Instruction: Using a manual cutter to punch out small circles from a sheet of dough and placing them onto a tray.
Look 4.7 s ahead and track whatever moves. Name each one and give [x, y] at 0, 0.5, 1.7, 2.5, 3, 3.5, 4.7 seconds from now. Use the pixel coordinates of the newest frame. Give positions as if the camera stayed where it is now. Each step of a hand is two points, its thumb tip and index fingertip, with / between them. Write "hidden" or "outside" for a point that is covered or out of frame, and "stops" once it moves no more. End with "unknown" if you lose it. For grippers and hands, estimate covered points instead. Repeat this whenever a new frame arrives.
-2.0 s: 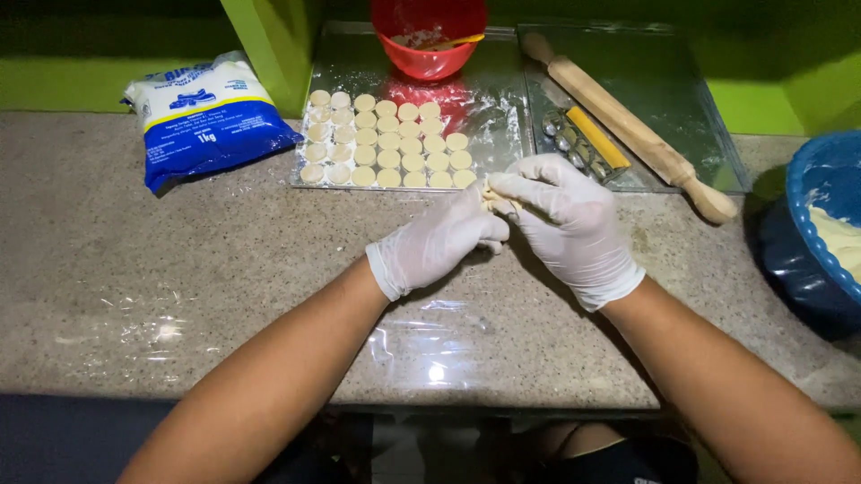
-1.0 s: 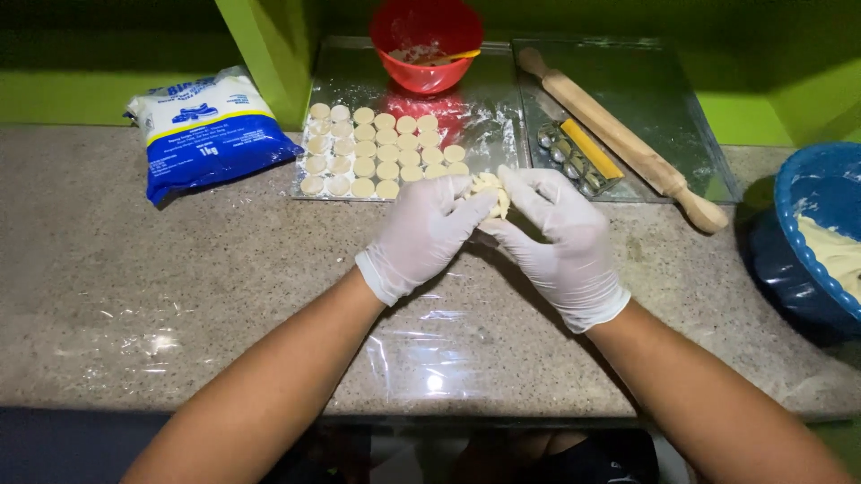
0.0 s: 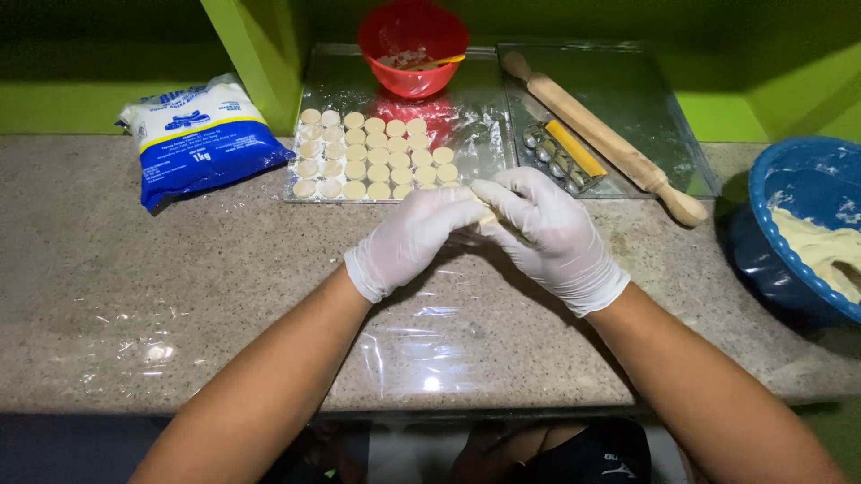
left hand: [487, 208]/[487, 224] [499, 210]/[499, 214] [493, 209]/[473, 243] [487, 197]/[479, 231] [497, 209]/[490, 239] [488, 190]/[491, 219] [507, 206]/[520, 240]
right hand: [480, 224]/[474, 179] [477, 210]/[474, 182] [466, 266]/[475, 189] [476, 220]/[486, 203] [471, 213]/[478, 199] [483, 203]/[486, 178] [479, 224]/[489, 162]

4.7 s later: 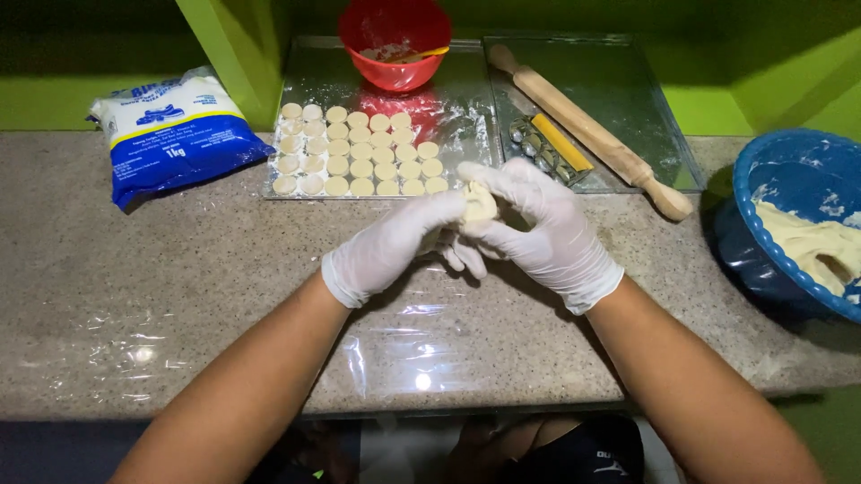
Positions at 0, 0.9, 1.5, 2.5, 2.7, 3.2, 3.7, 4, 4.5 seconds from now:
small lump of dough: [478, 204] [475, 227] [481, 207] [481, 204] [486, 198] [474, 203] [469, 212] [473, 197] [469, 196]
left hand: [488, 200]/[502, 235] [477, 239]/[460, 251] [480, 209]/[480, 236] [490, 213]/[473, 232] [479, 195]/[465, 235] [468, 219]/[469, 206] [481, 223]/[472, 231] [472, 201]/[495, 200] [478, 198]/[463, 229]
right hand: [461, 220]/[471, 156] [473, 237]/[473, 214] [485, 214]/[484, 188] [482, 205]/[482, 181] [479, 211]/[485, 175] [476, 225]/[478, 184] [471, 229]/[479, 205] [480, 214]/[472, 165] [470, 188]/[495, 223]

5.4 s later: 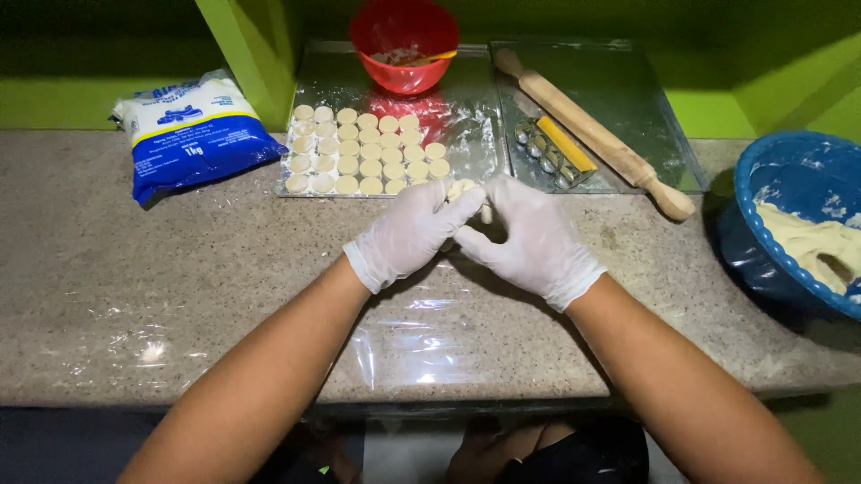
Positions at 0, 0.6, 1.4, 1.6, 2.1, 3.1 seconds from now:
small lump of dough: [465, 192] [469, 208] [469, 253] [469, 251] [472, 249] [460, 256]
left hand: [489, 185]/[475, 216] [484, 208]/[484, 224] [474, 299]/[475, 275] [471, 300]/[472, 275] [509, 314]/[488, 269] outside
right hand: [457, 228]/[486, 218] [468, 243]/[466, 182] [817, 274]/outside [823, 273]/[854, 233] [835, 250]/[844, 226] [853, 251]/[841, 234]

